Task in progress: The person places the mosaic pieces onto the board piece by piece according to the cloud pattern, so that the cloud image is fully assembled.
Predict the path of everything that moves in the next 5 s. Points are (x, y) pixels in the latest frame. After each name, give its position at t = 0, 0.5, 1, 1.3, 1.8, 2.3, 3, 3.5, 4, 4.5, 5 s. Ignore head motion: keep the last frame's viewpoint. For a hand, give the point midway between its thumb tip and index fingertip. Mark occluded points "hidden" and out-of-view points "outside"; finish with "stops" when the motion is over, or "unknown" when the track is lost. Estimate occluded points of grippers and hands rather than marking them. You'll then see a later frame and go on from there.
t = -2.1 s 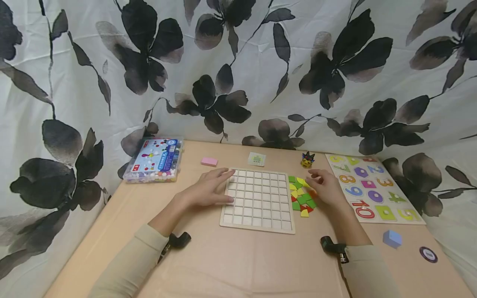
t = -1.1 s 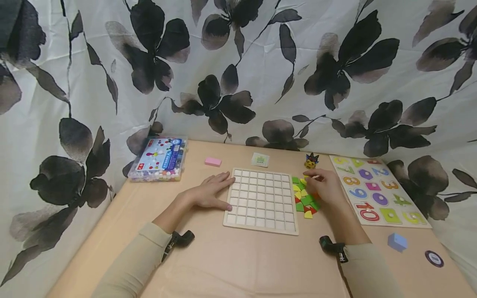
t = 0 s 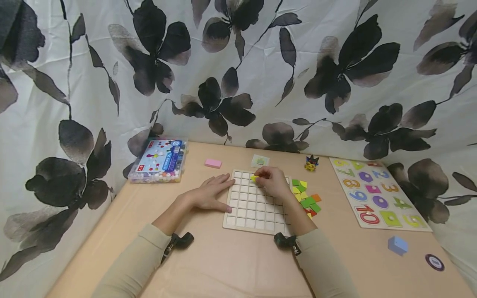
orange square tile: (316, 198) (316, 198) (316, 198) (316, 198) (316, 198) (316, 198) (317, 198) (319, 192) (299, 175) (274, 173) (263, 182)
right hand: (254, 177) (251, 181) (251, 182) (256, 175) (291, 166) (314, 184) (314, 198) (318, 191) (300, 175) (274, 174) (263, 182)

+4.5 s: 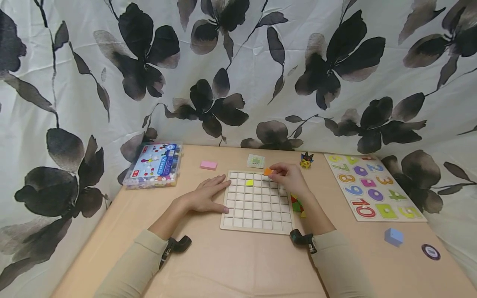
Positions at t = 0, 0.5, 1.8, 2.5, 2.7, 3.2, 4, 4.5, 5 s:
orange square tile: (268, 172) (258, 182) stops
yellow square tile: (299, 181) (299, 181) (299, 181) (299, 181) (299, 181) (300, 180) (294, 169) (273, 174) (265, 182)
right hand: (268, 173) (258, 182) (267, 170) (296, 171) (297, 176) (298, 179) (292, 168) (272, 173) (264, 180)

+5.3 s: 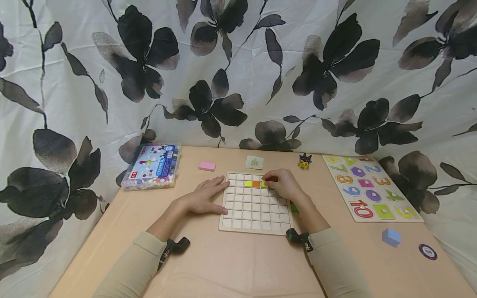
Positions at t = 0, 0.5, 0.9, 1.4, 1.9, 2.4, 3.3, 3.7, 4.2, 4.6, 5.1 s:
yellow square tile: (291, 189) (291, 189) (291, 189) (291, 189) (291, 189) (290, 188) (284, 176) (265, 175) (243, 184) (241, 189) (240, 190)
right hand: (262, 182) (261, 184) (263, 180) (278, 169) (290, 177) (288, 188) (281, 177) (262, 175) (242, 183) (240, 187) (238, 189)

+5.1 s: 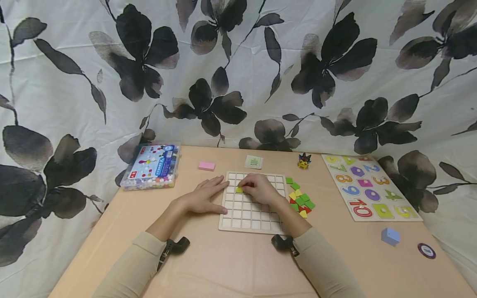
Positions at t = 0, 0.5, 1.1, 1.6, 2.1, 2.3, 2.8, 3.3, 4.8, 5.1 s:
green square tile: (289, 180) (289, 180) (289, 180) (289, 180) (289, 180) (289, 180) (289, 180) (290, 178) (254, 177) (249, 183)
right hand: (238, 189) (238, 191) (247, 177) (274, 165) (287, 171) (287, 176) (286, 180) (289, 175) (254, 180) (250, 184)

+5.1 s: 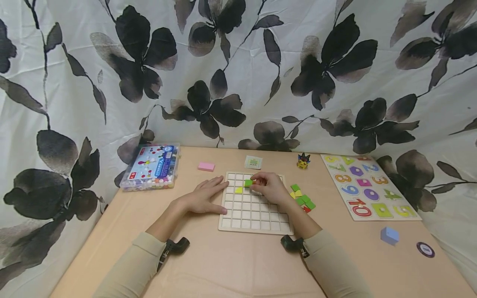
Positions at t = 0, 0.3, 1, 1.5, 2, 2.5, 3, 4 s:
right hand: (249, 185) (247, 189) (247, 191) (254, 179) (277, 171) (294, 179) (295, 187) (293, 181)

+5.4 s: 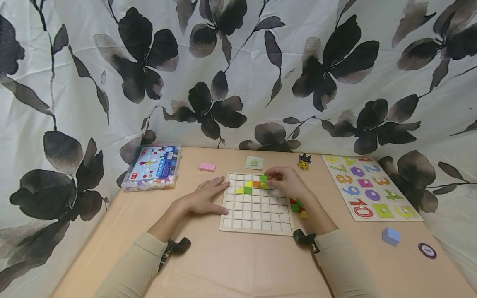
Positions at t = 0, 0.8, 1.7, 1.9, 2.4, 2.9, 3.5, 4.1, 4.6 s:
green square tile: (263, 179) (257, 190) stops
right hand: (264, 180) (256, 191) (263, 182) (270, 176) (289, 176) (303, 186) (305, 199) (305, 199) (304, 193)

